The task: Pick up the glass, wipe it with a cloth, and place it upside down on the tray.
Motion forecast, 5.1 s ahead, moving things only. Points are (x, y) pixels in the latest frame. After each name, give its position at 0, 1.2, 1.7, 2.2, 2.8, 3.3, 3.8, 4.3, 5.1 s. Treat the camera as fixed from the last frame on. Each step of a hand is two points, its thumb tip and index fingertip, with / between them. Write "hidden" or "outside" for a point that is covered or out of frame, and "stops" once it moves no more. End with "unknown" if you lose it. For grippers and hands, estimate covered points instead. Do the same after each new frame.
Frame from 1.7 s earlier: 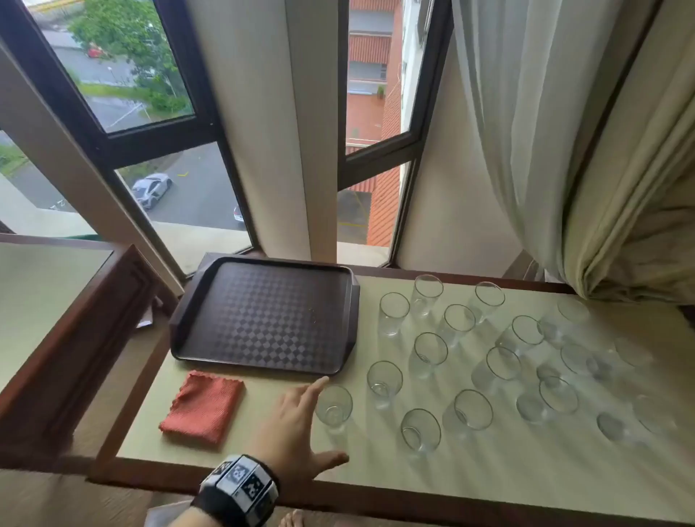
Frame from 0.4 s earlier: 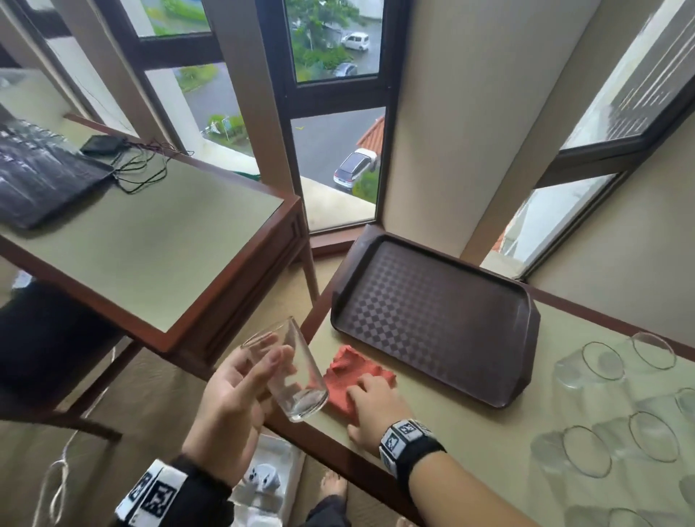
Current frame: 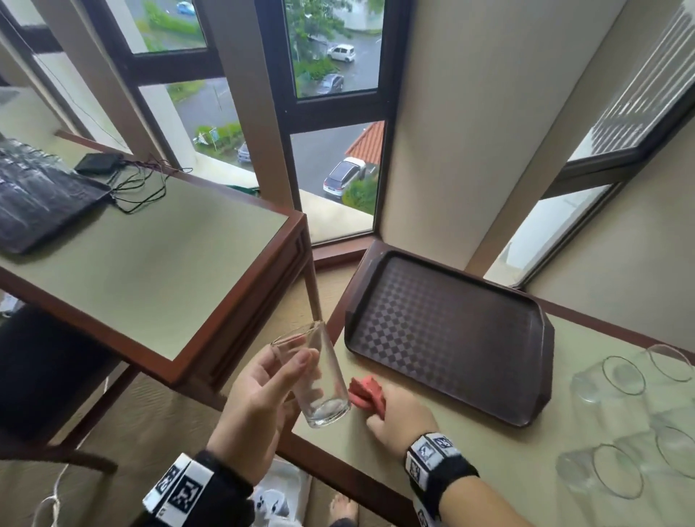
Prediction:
clear drinking glass: (312, 375) (578, 185) (632, 152) (658, 146) (663, 176) (654, 155) (686, 128) outside outside
red cloth: (367, 394) (688, 155) outside outside outside outside outside outside outside
left hand: (313, 369)/(317, 347) (594, 139)/(602, 147) (646, 85)/(635, 125) (654, 91)/(675, 141) (667, 109)/(646, 143) (655, 82)/(642, 131) outside/(687, 122) outside/(681, 144) outside/(663, 153)
right hand: (372, 411)/(378, 400) (628, 251)/(651, 164) (658, 250)/(649, 175) (693, 263)/outside outside outside outside outside outside

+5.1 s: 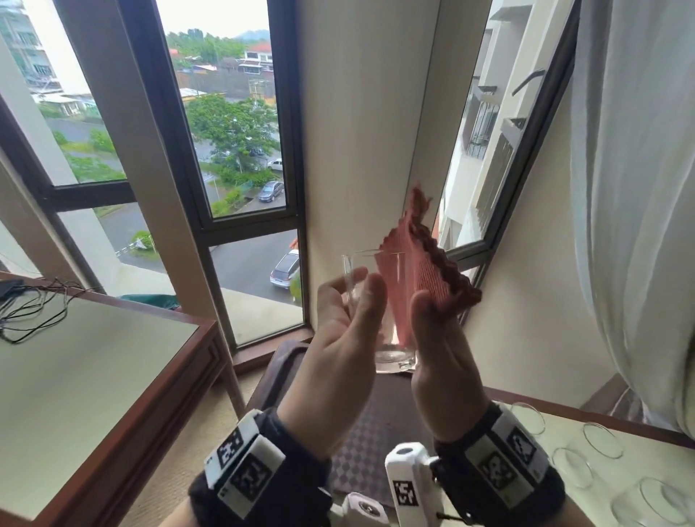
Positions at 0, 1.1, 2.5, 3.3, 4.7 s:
clear drinking glass: (382, 311) (376, 305) (350, 284) (393, 313) (353, 279)
red cloth: (421, 269) (413, 269) (392, 312) (444, 266) (405, 347)
left hand: (380, 289)/(378, 282) (370, 280)/(378, 288) (332, 257)/(365, 265) (379, 283)/(399, 284) (339, 259)/(363, 269)
right hand: (418, 298)/(402, 254) (411, 294)/(392, 250) (375, 375)/(341, 363) (438, 292)/(420, 247) (403, 414)/(357, 343)

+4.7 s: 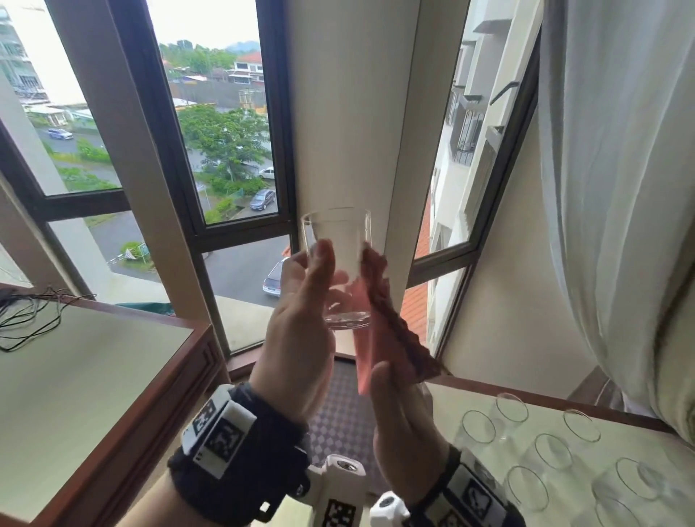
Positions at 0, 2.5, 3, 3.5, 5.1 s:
clear drinking glass: (340, 268) (365, 289) (362, 278) (364, 272) (362, 272)
red cloth: (386, 324) hidden (394, 283) (406, 309) (395, 247)
left hand: (327, 250)/(349, 260) (398, 283)/(357, 279) (342, 244)/(361, 252) (332, 240)/(360, 242) (347, 245)/(364, 249)

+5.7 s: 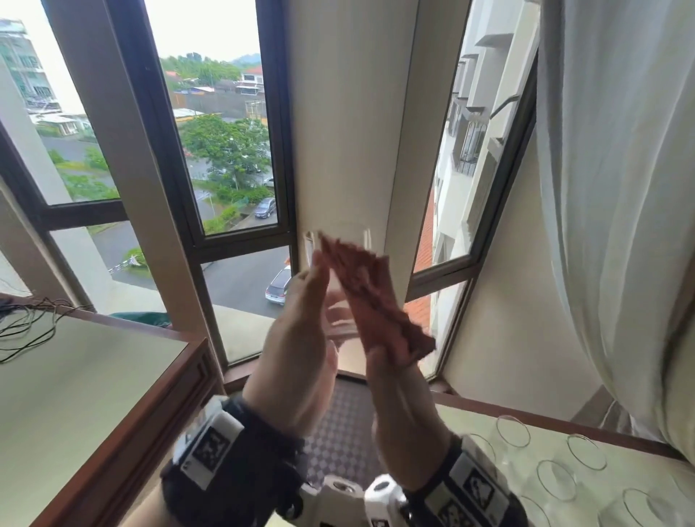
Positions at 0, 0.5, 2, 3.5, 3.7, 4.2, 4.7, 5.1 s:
clear drinking glass: (342, 284) (362, 268) (359, 320) (372, 313) (355, 298) (330, 255) (330, 290) (337, 290)
red cloth: (376, 301) (386, 333) (436, 312) (433, 264) (412, 274) (370, 309) (357, 308) (339, 297)
left hand: (328, 258)/(368, 274) (395, 308)/(352, 247) (368, 363)/(329, 288) (403, 338)/(359, 290) (376, 305)/(388, 302) (332, 250)/(360, 259) (328, 273)/(354, 279) (339, 293)/(350, 307)
right hand: (373, 327)/(351, 285) (417, 312)/(382, 297) (409, 341)/(409, 314) (422, 308)/(413, 285) (423, 306)/(415, 277) (365, 345)/(364, 295) (337, 354)/(333, 332) (330, 363)/(320, 331)

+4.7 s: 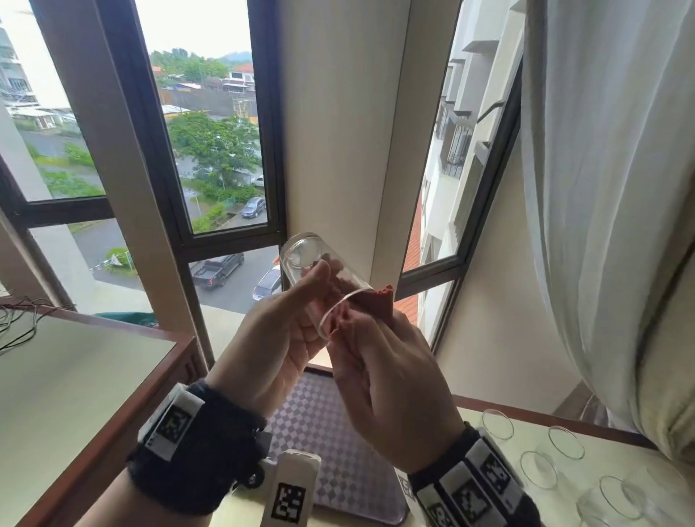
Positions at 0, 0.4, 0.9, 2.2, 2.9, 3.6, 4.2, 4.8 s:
clear drinking glass: (327, 285) (333, 285) hidden (362, 290) (377, 293) (374, 301) (369, 295) (384, 287)
red cloth: (353, 302) (335, 293) (331, 294) (368, 300) (377, 294) (372, 300) (365, 294) (399, 300)
left hand: (325, 269)/(349, 274) (336, 287)/(345, 302) unknown
right hand: (333, 347)/(329, 326) (326, 356)/(316, 325) (291, 362)/(287, 329) (401, 302)/(347, 288) (356, 363)/(358, 328) (346, 352)/(343, 320) (331, 350)/(333, 314) (377, 326)/(393, 351)

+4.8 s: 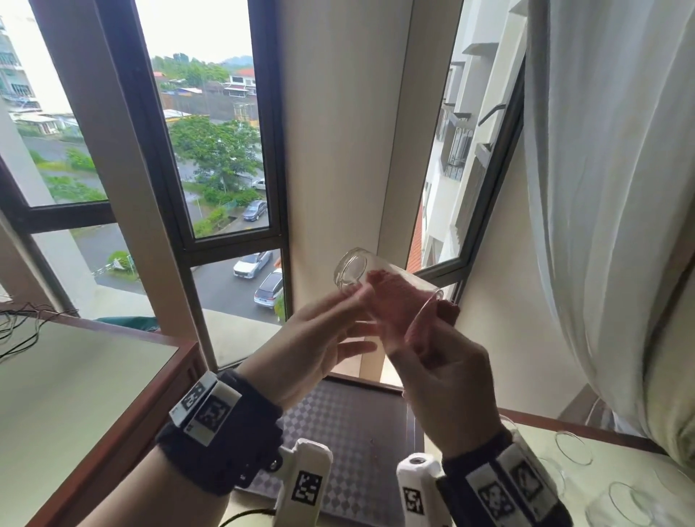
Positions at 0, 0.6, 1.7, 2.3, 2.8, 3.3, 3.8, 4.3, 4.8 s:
clear drinking glass: (389, 293) (402, 335) (292, 366) (285, 372) (290, 369) stops
red cloth: (405, 308) (404, 339) (394, 401) (368, 438) (407, 462) (520, 455) (579, 494) (578, 469) (505, 316)
clear drinking glass: hidden hidden hidden (466, 459) (466, 459) (466, 459) (466, 459) (466, 420) (461, 372)
left hand: (368, 293)/(388, 307) (400, 322)/(395, 317) (309, 368)/(291, 349) (297, 380)/(281, 362) (302, 374)/(284, 360) (376, 379)/(352, 360) (487, 477)/(469, 422) (483, 421)/(451, 382) (465, 333)/(474, 334)
right hand: (383, 334)/(399, 359) (359, 405)/(368, 357) (392, 427)/(391, 404) (374, 451)/(365, 425) (412, 477)/(409, 454) (529, 468)/(527, 455) (593, 494)/(583, 485) (593, 466)/(579, 449) (511, 349)/(503, 301)

